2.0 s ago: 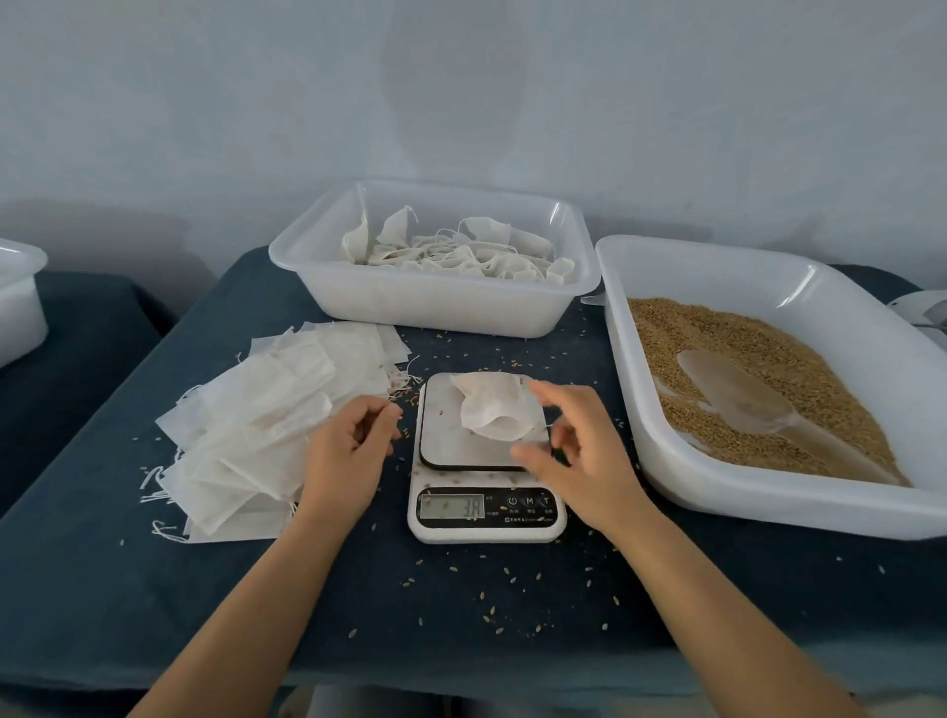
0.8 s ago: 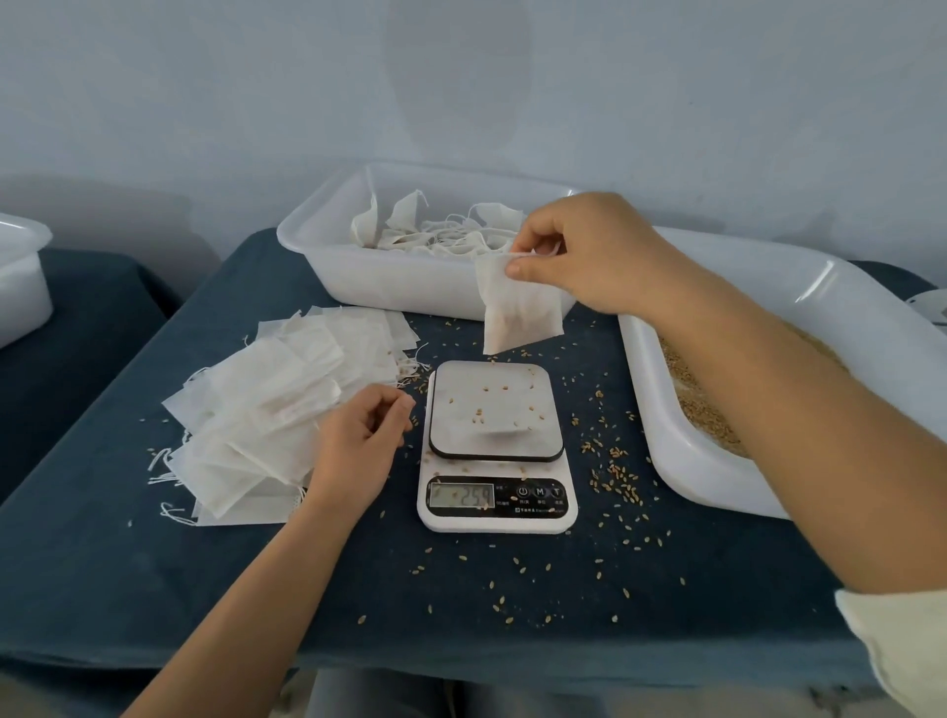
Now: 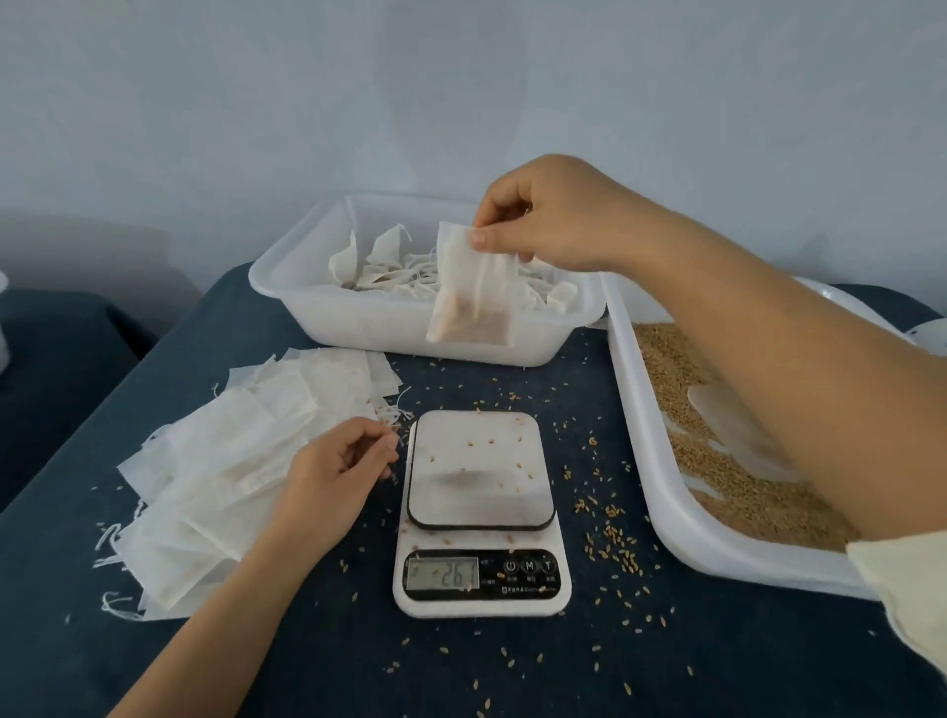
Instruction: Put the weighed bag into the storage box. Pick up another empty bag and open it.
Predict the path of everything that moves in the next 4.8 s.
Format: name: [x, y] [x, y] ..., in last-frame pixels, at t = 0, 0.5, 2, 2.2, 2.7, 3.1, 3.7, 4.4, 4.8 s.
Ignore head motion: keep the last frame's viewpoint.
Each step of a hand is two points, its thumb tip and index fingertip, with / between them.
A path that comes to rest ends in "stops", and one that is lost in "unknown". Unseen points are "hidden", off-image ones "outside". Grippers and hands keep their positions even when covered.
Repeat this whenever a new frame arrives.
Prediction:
white drawstring bag: [475, 287] [442, 181] [457, 244] stops
white drawstring bag: hidden hidden hidden [244, 431] [242, 435] [165, 443] [398, 496] [502, 490] [520, 457]
left hand: [389, 437]/[399, 442] [397, 437]/[407, 433] [230, 437]/[197, 411] [248, 458]/[222, 463] [227, 460]/[182, 501] [93, 425]/[140, 440] [357, 470]/[383, 470] [483, 515]/[521, 474] [495, 468]/[492, 432]
right hand: [470, 234]/[473, 243] [465, 141]/[459, 148] [302, 417]/[291, 394] [277, 440]/[258, 412] [302, 428]/[291, 419] [175, 403]/[182, 341] [435, 505]/[416, 503] [478, 482]/[475, 464] [511, 432]/[502, 417]

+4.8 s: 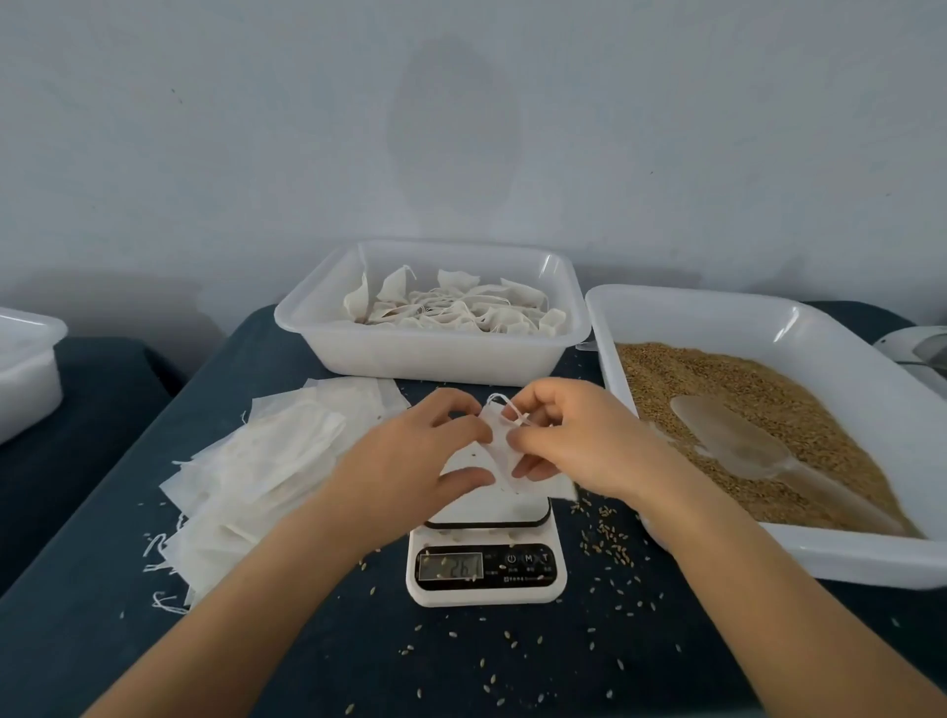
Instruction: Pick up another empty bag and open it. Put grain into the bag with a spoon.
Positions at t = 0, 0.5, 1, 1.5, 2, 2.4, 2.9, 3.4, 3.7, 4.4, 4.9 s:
white drawstring bag: [513, 456] [521, 442] [524, 428] [582, 442] [560, 422] [561, 414] [543, 401] [544, 404] [523, 405] [462, 439] [469, 466]
clear plastic scoop: [755, 449] [755, 449] [752, 450] [749, 451] [776, 426] [671, 398] [680, 381] [700, 394] [694, 363] [576, 405] [582, 398]
left hand: [493, 467]/[490, 437] [514, 435]/[496, 434] [513, 420]/[511, 415] [574, 433]/[575, 430] [554, 414]/[555, 410] [555, 406]/[554, 404] [532, 392]/[539, 391] [526, 394]/[532, 392] [510, 386]/[517, 386] [465, 413]/[475, 411] [490, 432]/[498, 426]
right hand: [505, 435]/[496, 421] [517, 406]/[526, 401] [539, 391]/[536, 384] [801, 503]/[810, 499] [820, 427]/[813, 421] [698, 397]/[710, 409] [710, 395]/[719, 398] [745, 412]/[737, 411] [750, 385]/[729, 353] [646, 406]/[608, 373] [646, 380]/[596, 357]

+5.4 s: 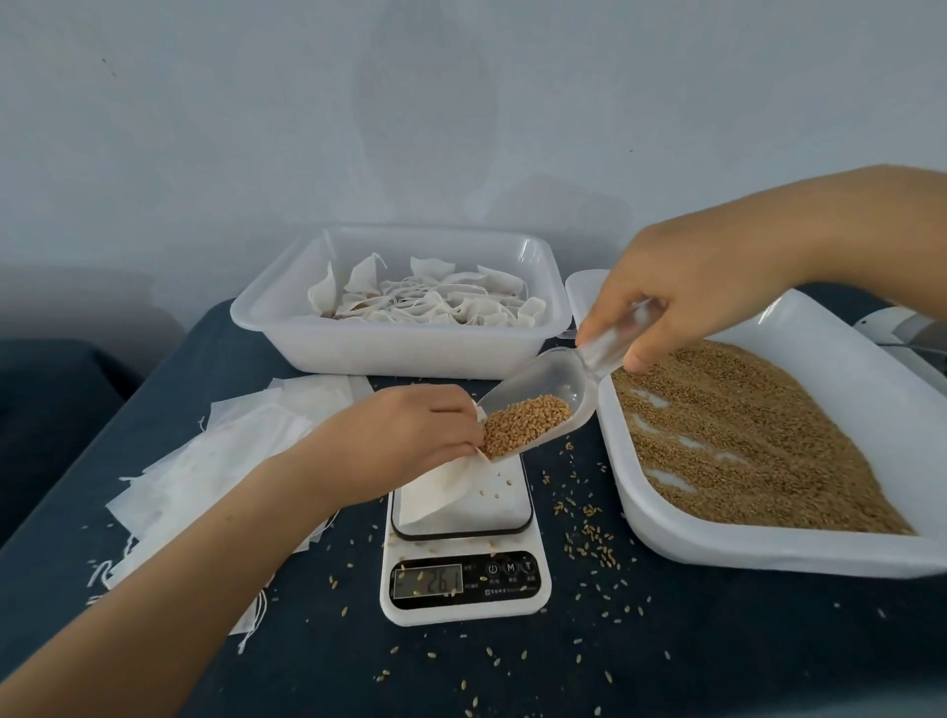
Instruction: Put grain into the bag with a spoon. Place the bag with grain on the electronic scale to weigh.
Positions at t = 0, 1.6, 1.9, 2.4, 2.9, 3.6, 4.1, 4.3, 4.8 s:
white drawstring bag: [442, 481] [473, 451] [469, 446] [451, 399] [450, 396] [465, 465] [466, 452] [452, 422] [440, 367]
clear plastic scoop: [558, 394] [547, 328] [694, 293] [697, 426] stops
left hand: [471, 451]/[472, 452] [476, 407]/[469, 412] [472, 402]/[463, 405] [479, 348]/[466, 355] [441, 358]/[443, 360] [462, 503]/[475, 452] [428, 453]/[451, 451] [437, 398]/[454, 394] [441, 314]/[454, 309]
right hand: [614, 364]/[561, 346] [633, 290]/[590, 257] [757, 330]/[746, 301] [714, 458]/[732, 452] [702, 441]/[711, 402] [706, 446]/[709, 411] [707, 451]/[708, 418] stops

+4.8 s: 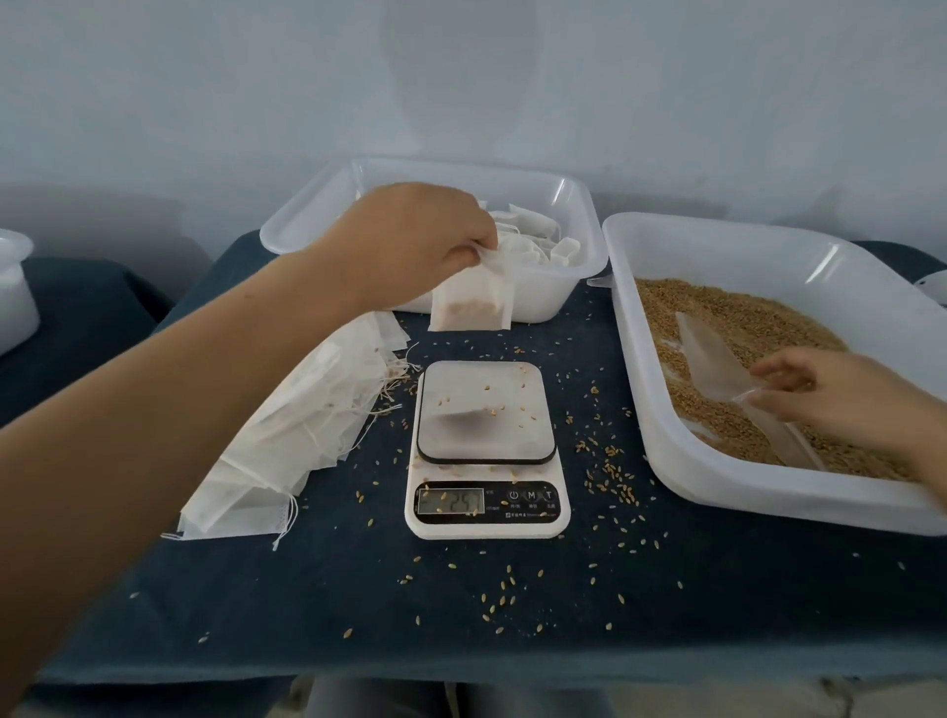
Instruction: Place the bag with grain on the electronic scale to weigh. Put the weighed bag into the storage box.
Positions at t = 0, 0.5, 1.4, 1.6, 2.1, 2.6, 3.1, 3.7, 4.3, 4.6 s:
white drawstring bag: [473, 293] [480, 295] [489, 283] [512, 228] [484, 174] [488, 230] stops
white drawstring bag: hidden hidden hidden hidden hidden hidden hidden [280, 391] [290, 312] [334, 315]
clear plastic scoop: [728, 373] [724, 370] [683, 333] stops
left hand: [478, 236]/[491, 233] [484, 239]/[494, 237] [486, 240]/[491, 223] [432, 236]/[439, 203] [394, 313]/[400, 291] [375, 337]/[371, 310] [333, 399]/[318, 362] [249, 406]/[251, 415] [264, 331]/[265, 325] [316, 353]/[321, 337]
right hand: [738, 398]/[741, 374] [737, 398]/[738, 373] [492, 249]/[496, 252] [510, 189]/[518, 193] [504, 149]/[501, 153] [512, 216]/[506, 215] [382, 302]/[373, 300] [308, 385]/[287, 370] [302, 294]/[324, 307] [349, 294]/[348, 292]

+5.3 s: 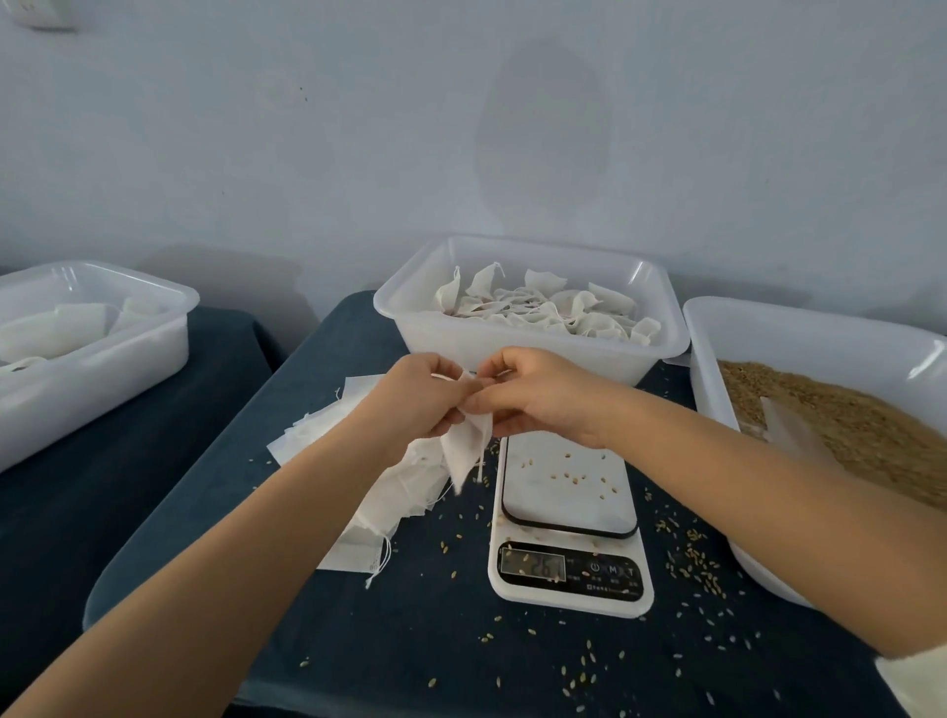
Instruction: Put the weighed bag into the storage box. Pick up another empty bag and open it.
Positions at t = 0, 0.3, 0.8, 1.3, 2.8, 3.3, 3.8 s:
white drawstring bag: [466, 434] [502, 434] [541, 429] [586, 461] [651, 451] [640, 434] [621, 425]
clear plastic scoop: [799, 437] [799, 437] hidden hidden [832, 467] [810, 420] [766, 393]
left hand: [489, 377]/[468, 379] [505, 388]/[507, 379] [522, 395]/[545, 397] [583, 430]/[574, 425] [645, 429]/[636, 425] [633, 416]/[624, 414] [611, 402]/[605, 403]
right hand: [459, 408]/[469, 386] [493, 397]/[507, 386] [554, 429]/[544, 397] [580, 432]/[581, 414] [866, 535]/[901, 543] [820, 414]/[879, 453] [789, 413]/[793, 408]

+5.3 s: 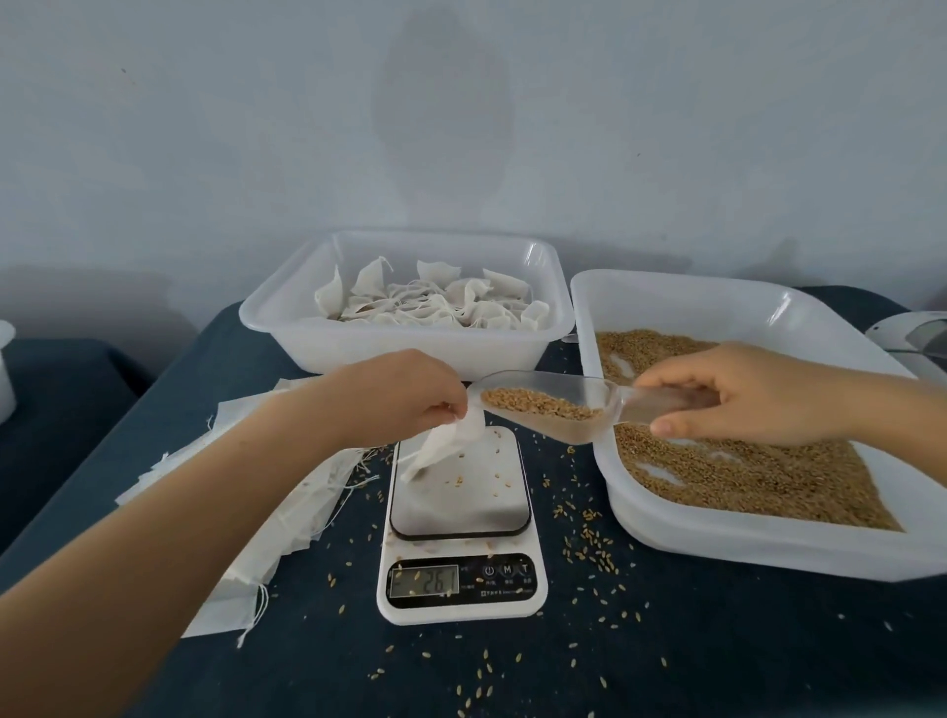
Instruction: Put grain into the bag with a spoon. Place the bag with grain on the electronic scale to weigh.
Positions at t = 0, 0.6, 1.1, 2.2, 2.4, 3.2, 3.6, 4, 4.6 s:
white drawstring bag: [445, 440] [447, 440] [445, 458] [452, 451] [453, 445] [446, 415] [449, 400] [459, 459] [457, 474]
clear plastic scoop: [570, 406] [575, 405] [563, 398] [534, 367] [529, 361] [645, 251] [716, 406] stops
left hand: [461, 406]/[463, 415] [466, 413]/[468, 417] [480, 417]/[484, 419] [469, 403]/[470, 412] [464, 400]/[463, 410] [428, 372]/[441, 373] [437, 369]/[454, 369] [429, 421]/[470, 411] [425, 501]/[452, 446]
right hand: [655, 427]/[625, 415] [648, 416]/[632, 403] [620, 386]/[615, 370] unknown

